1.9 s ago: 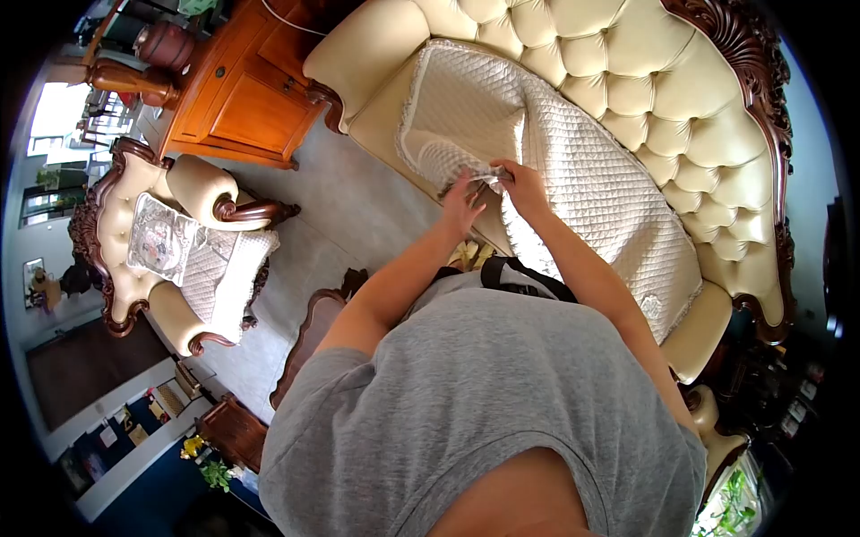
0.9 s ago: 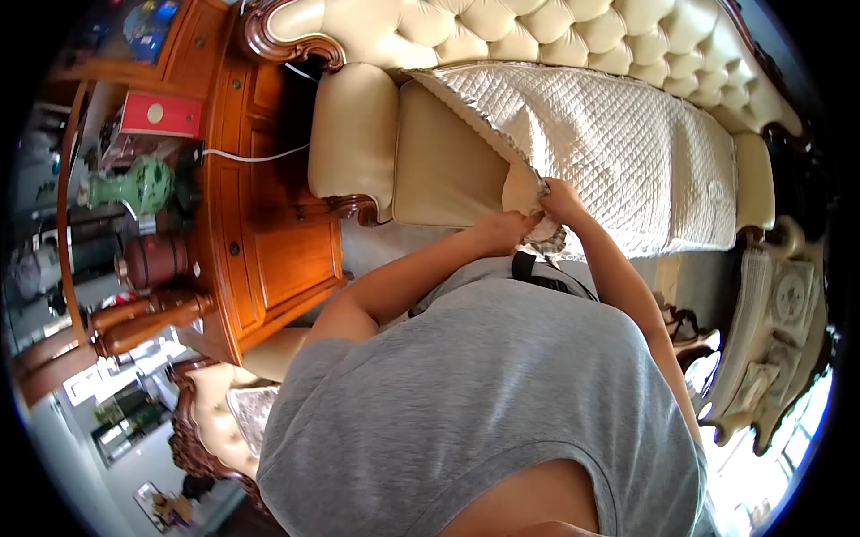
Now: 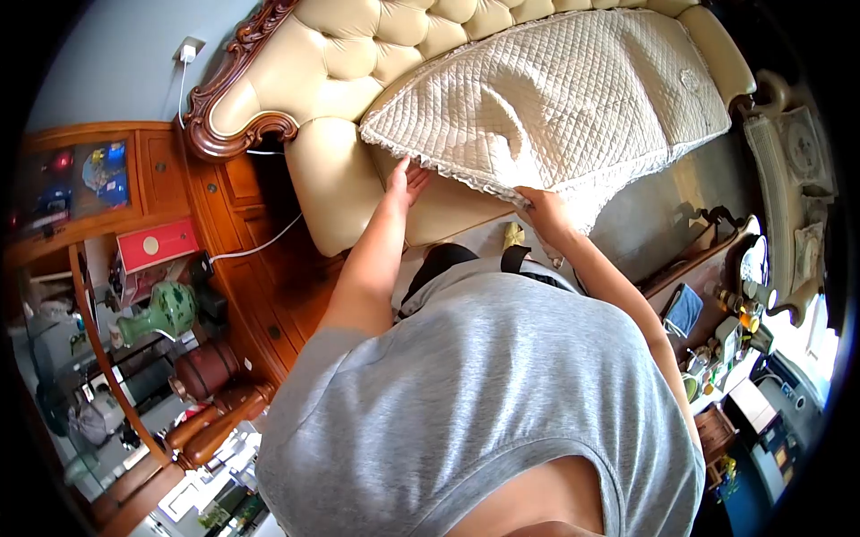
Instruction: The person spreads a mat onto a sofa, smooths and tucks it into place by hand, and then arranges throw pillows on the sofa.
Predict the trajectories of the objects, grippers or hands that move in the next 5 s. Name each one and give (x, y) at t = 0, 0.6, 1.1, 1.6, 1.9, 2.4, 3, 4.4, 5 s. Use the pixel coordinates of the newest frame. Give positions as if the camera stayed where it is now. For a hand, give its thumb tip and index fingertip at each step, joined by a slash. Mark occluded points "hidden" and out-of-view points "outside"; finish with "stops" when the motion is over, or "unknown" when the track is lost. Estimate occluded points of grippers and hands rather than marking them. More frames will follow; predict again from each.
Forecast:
beige quilted sofa mat: (564, 105) (517, 91) (513, 95) (470, 126) (466, 141) (467, 163) (466, 152) (478, 160) (473, 180)
left hand: (407, 155)/(413, 163) (389, 157)/(386, 162) (396, 79)/(395, 86) (355, 117)/(350, 119) (357, 120)/(349, 124) (372, 120)/(365, 117) (395, 126)/(375, 117) (403, 139)/(386, 144) (401, 136)/(390, 146)
right hand: (526, 208)/(518, 192) (504, 239)/(490, 210) (496, 253)/(490, 230) (446, 243)/(443, 240) (437, 251)/(435, 248) (425, 252)/(421, 245) (393, 195)/(400, 186) (398, 186)/(404, 190) (400, 189)/(405, 201)

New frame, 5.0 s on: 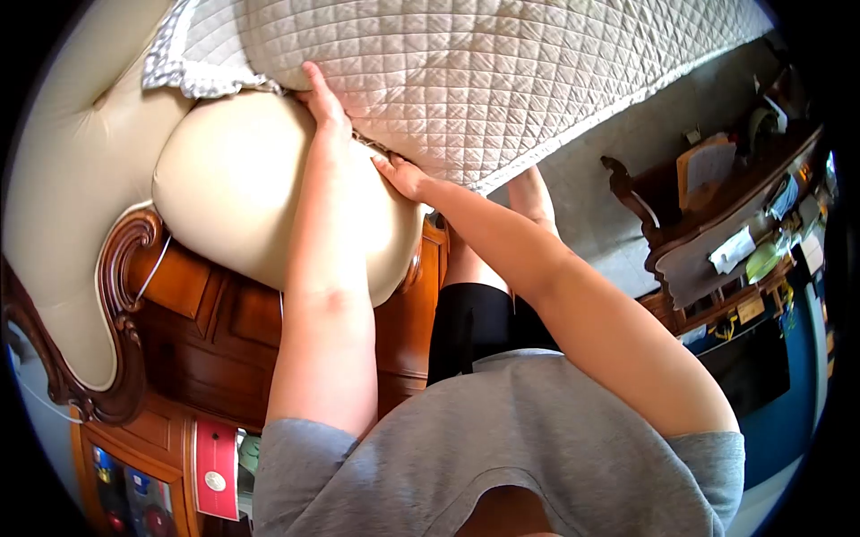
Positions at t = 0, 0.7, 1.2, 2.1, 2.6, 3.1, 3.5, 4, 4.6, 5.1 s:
beige quilted sofa mat: (497, 67) outside hidden hidden hidden hidden hidden hidden hidden hidden
left hand: (305, 67)/(301, 82) (337, 83)/(303, 96) (462, 192)/(443, 156) (495, 256)/(488, 267) (700, 189)/(685, 171) unknown
right hand: (373, 159)/(391, 155) (429, 201)/(422, 181) (671, 255)/(667, 244) (712, 304)/(711, 292) (743, 281)/(742, 269) (789, 250)/(788, 239) (783, 193)/(780, 185) unknown

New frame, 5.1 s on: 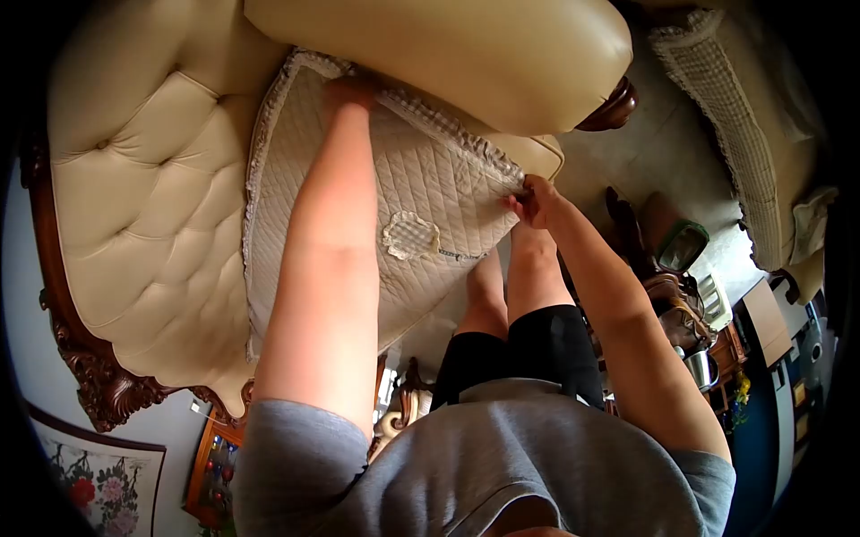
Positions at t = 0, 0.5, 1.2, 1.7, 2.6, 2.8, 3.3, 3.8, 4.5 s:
beige quilted sofa mat: (383, 208) (359, 210) (358, 230) (372, 233) (318, 221) (317, 226) (313, 202) (316, 210) (305, 217)
left hand: (365, 76)/(352, 88) (292, 75)/(292, 82) (315, 61)/(284, 55) (381, 75)/(339, 54) (383, 59)/(354, 39) (387, 63)/(367, 39) (368, 63)/(343, 46) (376, 66)/(353, 52) (342, 123)/(313, 110)
right hand: (520, 181)/(506, 194) (527, 161)/(520, 169) (502, 134)/(493, 134) (483, 149)/(478, 120) (454, 108)/(470, 107) (456, 112)/(469, 114) (455, 113)/(466, 104) (457, 115)/(467, 103) (432, 139)/(437, 111)

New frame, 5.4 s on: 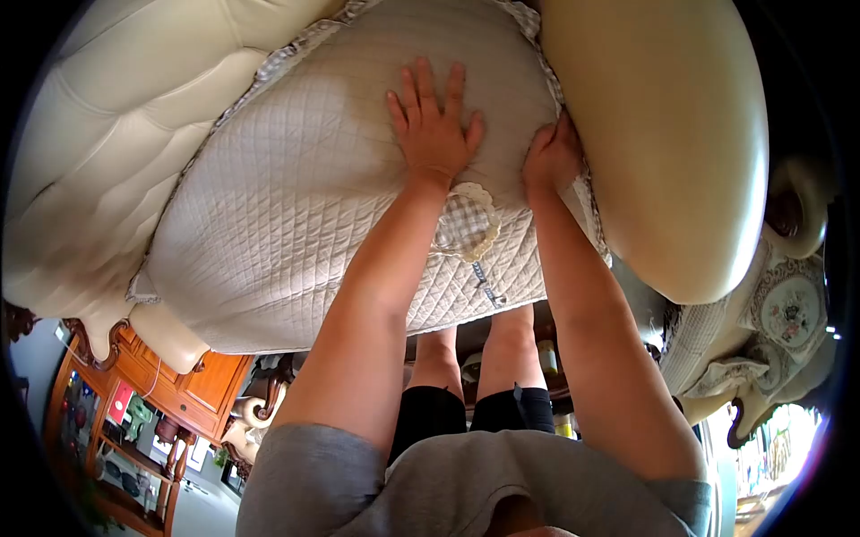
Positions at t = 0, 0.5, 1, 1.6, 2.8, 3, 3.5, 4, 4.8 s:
beige quilted sofa mat: (322, 208) (312, 186) (303, 168) (296, 177) (329, 165) (351, 171) (367, 179) (364, 188) (404, 238)
right hand: (552, 125)/(565, 108) (552, 127)/(567, 108) (551, 128)/(568, 107) (549, 130)/(567, 109) (552, 129)/(569, 109) (551, 129)/(569, 107) (548, 126)/(565, 110) (551, 130)/(568, 113) (575, 239)/(597, 221)

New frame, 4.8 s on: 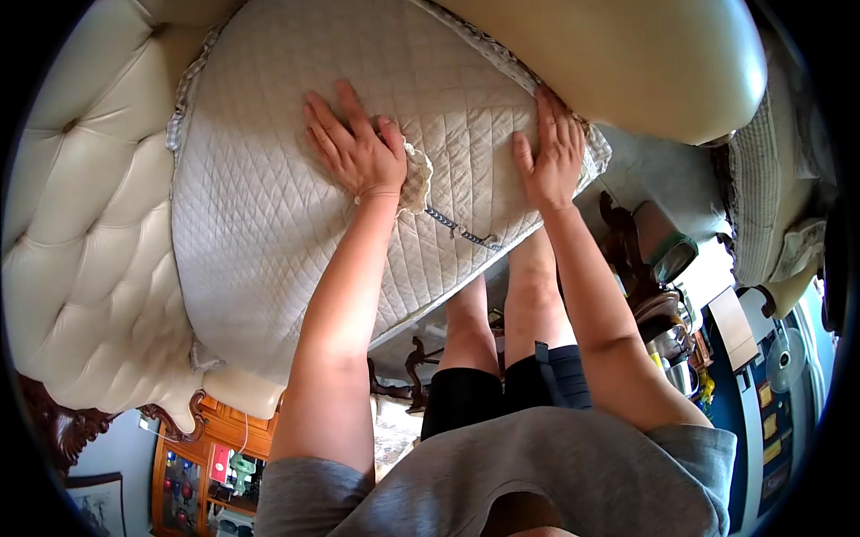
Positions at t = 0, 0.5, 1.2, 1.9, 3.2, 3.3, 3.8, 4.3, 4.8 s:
beige quilted sofa mat: (302, 222) (273, 268) (323, 273) (303, 230) stops
left hand: (382, 118)/(346, 85) (374, 125)/(332, 93) (317, 215)/(282, 196) (492, 395)/(495, 387) (440, 423)/(441, 411) (451, 421)/(452, 409) (589, 378)/(588, 368) (575, 359)/(573, 342) (589, 336)/(588, 323)
right hand: (525, 128)/(540, 94) (533, 137)/(530, 99) (526, 131)/(523, 98) (474, 242)/(470, 214) (705, 338)/(691, 317) (724, 317)/(710, 298) (806, 133)/(800, 128) unknown

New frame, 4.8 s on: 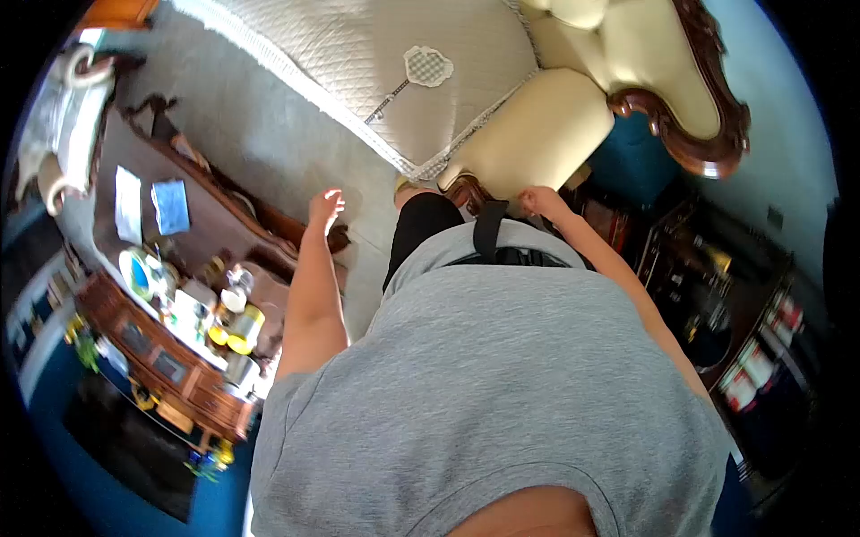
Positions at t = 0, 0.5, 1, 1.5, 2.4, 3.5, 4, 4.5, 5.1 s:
beige quilted sofa mat: (383, 54) (383, 54) (432, 82) (429, 82) (431, 86) (420, 80) (419, 81) (411, 80) (407, 66)
left hand: (339, 192)/(342, 192) (435, 234)/(433, 232) (445, 194)/(444, 191) (441, 206)/(439, 204) (445, 210)/(444, 209) (431, 165)/(431, 165) (432, 166)/(432, 166) (427, 158)/(431, 157) (422, 140)/(426, 143)
right hand: (522, 204)/(517, 200) (493, 121)/(489, 115) (482, 119)/(483, 117) (480, 120)/(482, 120) (478, 114)/(478, 113) (479, 115)/(478, 116) (478, 117)/(478, 116) (463, 138)/(455, 122) (490, 90)/(484, 83)

